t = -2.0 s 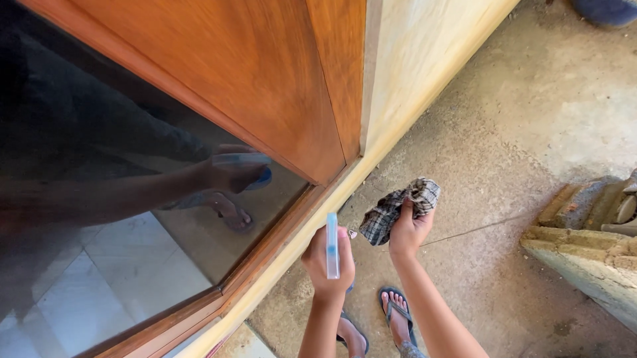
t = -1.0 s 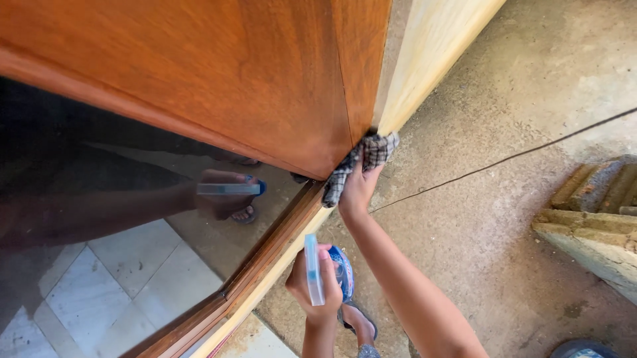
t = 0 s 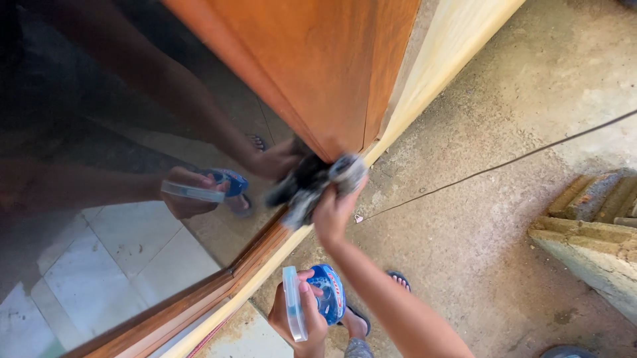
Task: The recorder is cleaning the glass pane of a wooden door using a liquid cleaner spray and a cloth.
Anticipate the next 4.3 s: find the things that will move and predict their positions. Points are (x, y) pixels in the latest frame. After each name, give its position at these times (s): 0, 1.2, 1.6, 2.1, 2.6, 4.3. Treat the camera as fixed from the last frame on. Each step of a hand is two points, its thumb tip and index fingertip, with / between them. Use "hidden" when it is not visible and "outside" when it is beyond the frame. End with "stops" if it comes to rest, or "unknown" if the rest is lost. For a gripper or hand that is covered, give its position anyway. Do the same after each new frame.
spray bottle of blue cleaner: (313, 297) outside outside outside hidden hidden
checkered cloth: (325, 185) (277, 277) (338, 190) (306, 282) hidden hidden
left hand: (302, 281)/(308, 273) outside outside outside unknown
right hand: (330, 188)/(342, 166) (284, 265)/(288, 252) (344, 182)/(353, 173) (307, 280)/(347, 268) unknown

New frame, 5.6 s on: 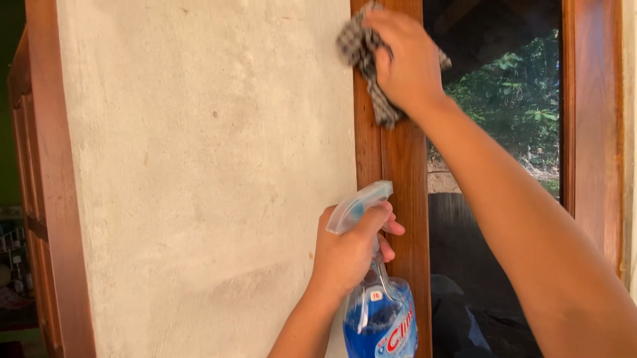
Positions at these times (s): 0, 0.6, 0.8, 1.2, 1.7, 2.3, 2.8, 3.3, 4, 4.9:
spray bottle of blue cleaner: (376, 288) outside outside outside outside outside outside outside outside outside
checkered cloth: (374, 60) (394, 265) outside outside outside outside outside outside outside outside
left hand: (385, 204)/(393, 214) (363, 310)/(374, 309) outside outside outside outside outside outside outside outside
right hand: (385, 50)/(367, 24) (397, 270)/(378, 243) outside outside outside/(422, 343) outside outside outside outside outside

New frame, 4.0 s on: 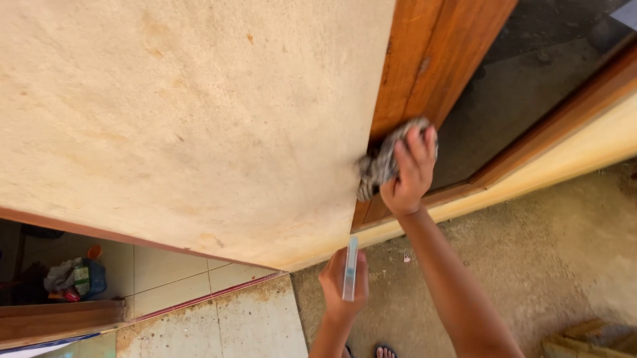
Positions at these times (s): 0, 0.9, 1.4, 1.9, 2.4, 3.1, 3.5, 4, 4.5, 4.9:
spray bottle of blue cleaner: (350, 271) (370, 265) (365, 253) (361, 255) (360, 253) (387, 281) (447, 309) outside hidden hidden
checkered cloth: (391, 159) (372, 214) (399, 236) (366, 207) (382, 193) (414, 262) (471, 220) (587, 260) outside hidden
left hand: (359, 258)/(358, 253) (375, 251)/(372, 245) (369, 243)/(368, 242) (365, 244)/(364, 243) (364, 243)/(363, 240) (392, 256)/(392, 250) (475, 258)/(471, 257) unknown
right hand: (394, 166)/(403, 144) (379, 213)/(372, 206) (406, 231)/(413, 220) (366, 208)/(362, 201) (376, 195)/(387, 184) (431, 253)/(428, 247) (467, 223)/(495, 194) (614, 250)/(614, 217) unknown

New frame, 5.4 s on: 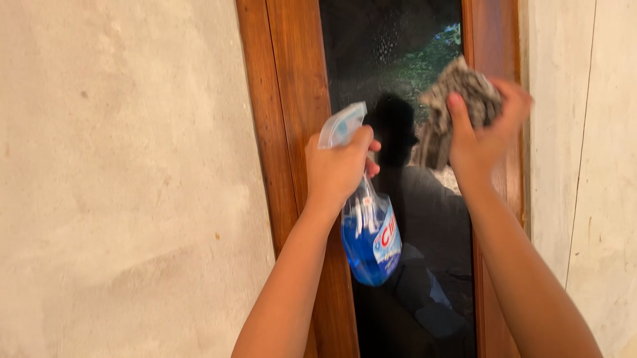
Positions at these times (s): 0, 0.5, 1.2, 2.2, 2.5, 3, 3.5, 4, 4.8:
spray bottle of blue cleaner: (366, 209) (350, 227) (356, 214) (362, 187) (361, 190) (363, 195) (354, 199) (361, 253) (366, 292)
checkered cloth: (458, 107) (350, 88) (430, 23) outside outside (428, 25) outside (362, 142) (436, 117)
left hand: (366, 131)/(372, 137) (358, 146)/(363, 140) (376, 138)/(381, 139) (369, 117)/(374, 132) (369, 124)/(375, 134) (371, 129)/(375, 142) (358, 131)/(363, 143) (354, 183)/(362, 184) (362, 228)/(372, 229)
right hand: (456, 101)/(492, 85) (352, 100)/(347, 75) (423, 8)/outside outside outside (430, 13)/outside outside (367, 155)/(358, 130) (438, 116)/(439, 98)

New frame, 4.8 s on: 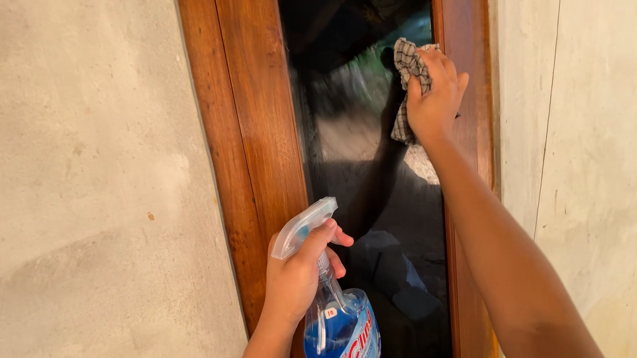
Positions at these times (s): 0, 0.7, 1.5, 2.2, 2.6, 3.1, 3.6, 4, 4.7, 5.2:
spray bottle of blue cleaner: (334, 300) (352, 331) (350, 351) (355, 336) (357, 317) (344, 273) (340, 265) (336, 275) (329, 323) (324, 335)
checkered cloth: (411, 85) (451, 212) (338, 211) (344, 176) (342, 161) (353, 131) (357, 101) (408, 109) (389, 92) (333, 158)
left hand: (327, 222)/(340, 221) (352, 253)/(360, 258) (352, 291)/(359, 295) (352, 283)/(359, 289) (361, 265)/(366, 271) (355, 210)/(364, 211) (352, 210)/(361, 216) (343, 220)/(355, 223) (331, 276)/(341, 278) (321, 287)/(332, 285)
right hand: (413, 84)/(414, 61) (453, 205)/(462, 181) (352, 219)/(346, 192) (358, 181)/(349, 156) (357, 163)/(347, 138) (369, 133)/(364, 106) (369, 101)/(363, 78) (415, 108)/(415, 86) (394, 82)/(393, 59) (350, 168)/(324, 146)

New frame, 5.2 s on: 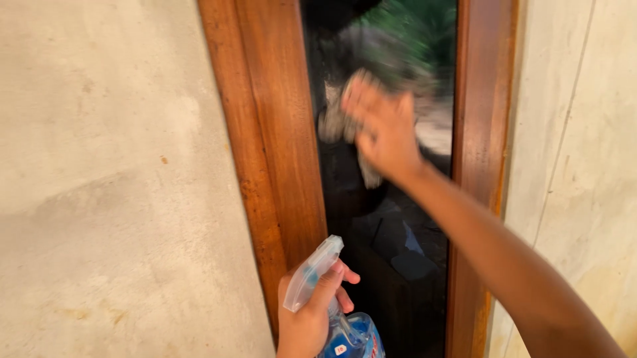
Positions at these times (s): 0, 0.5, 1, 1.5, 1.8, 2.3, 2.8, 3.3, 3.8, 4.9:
spray bottle of blue cleaner: (338, 313) (326, 326) (332, 307) (327, 301) (340, 320) (380, 339) outside (383, 337) (373, 328) (360, 330)
checkered cloth: (350, 117) (351, 166) (385, 73) (349, 44) (354, 206) (464, 323) (458, 338) (450, 342) (426, 236) hidden
left hand: (336, 264)/(346, 260) (325, 276)/(327, 267) (336, 263)/(336, 254) (335, 264)/(337, 257) (339, 274)/(345, 272) (380, 284)/(386, 292) (378, 316)/(382, 321) (389, 308)/(390, 314) (379, 298)/(381, 300) (363, 302)/(364, 304)
right hand: (369, 129)/(342, 102) (357, 169)/(334, 146) (398, 68)/(388, 42) (349, 51)/(334, 16) (355, 216)/(337, 198) (468, 322)/(469, 299) (463, 335)/(460, 312) (457, 344)/(455, 320) (436, 233)/(436, 211) unknown

